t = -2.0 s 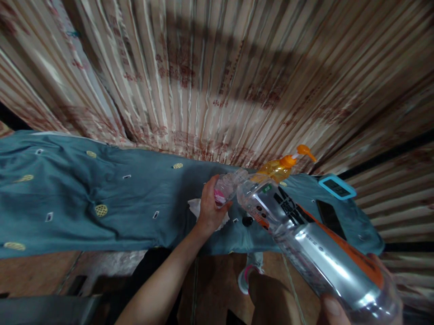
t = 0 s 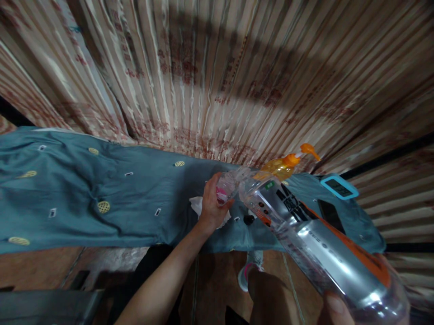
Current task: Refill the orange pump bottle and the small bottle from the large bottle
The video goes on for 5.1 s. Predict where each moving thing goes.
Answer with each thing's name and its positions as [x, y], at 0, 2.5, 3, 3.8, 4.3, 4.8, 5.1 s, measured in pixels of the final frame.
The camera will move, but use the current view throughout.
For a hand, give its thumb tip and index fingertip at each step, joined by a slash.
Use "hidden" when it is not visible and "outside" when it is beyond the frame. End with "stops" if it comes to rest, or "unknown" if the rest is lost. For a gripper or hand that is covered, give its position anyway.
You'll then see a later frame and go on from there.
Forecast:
large clear bottle with silver and orange label: [317, 246] [317, 246] [314, 241] [305, 233] [296, 223] [298, 219] [298, 212]
right hand: [320, 284]/[379, 264] [316, 286]/[379, 271] [315, 282]/[381, 265] [309, 274]/[358, 250] [306, 263]/[323, 240] [312, 253]/[323, 228] [318, 243]/[322, 215]

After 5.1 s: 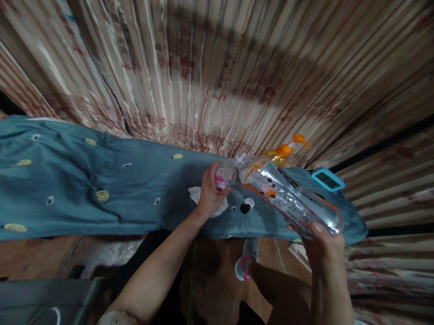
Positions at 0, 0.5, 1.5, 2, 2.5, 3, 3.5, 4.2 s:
large clear bottle with silver and orange label: [290, 196] [292, 202] [293, 207] [294, 209] stops
left hand: [229, 187]/[218, 164] [229, 187]/[218, 164] [229, 188]/[217, 164] [228, 188]/[215, 163] [228, 188]/[209, 161] [229, 187]/[210, 161] stops

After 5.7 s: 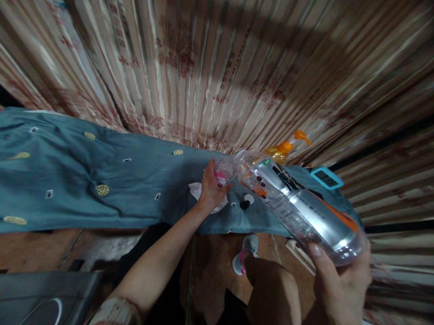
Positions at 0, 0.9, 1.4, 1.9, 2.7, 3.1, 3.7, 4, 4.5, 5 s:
large clear bottle with silver and orange label: [297, 208] [301, 208] [302, 208] [302, 209] [297, 209] [291, 211] [287, 211] stops
right hand: [303, 239]/[341, 216] [302, 241]/[344, 218] [302, 239]/[346, 217] [301, 238]/[347, 216] [298, 239]/[347, 215] [297, 242]/[343, 217] [294, 242]/[340, 218] [292, 242]/[331, 221] [304, 238]/[332, 222] [304, 238]/[330, 222]

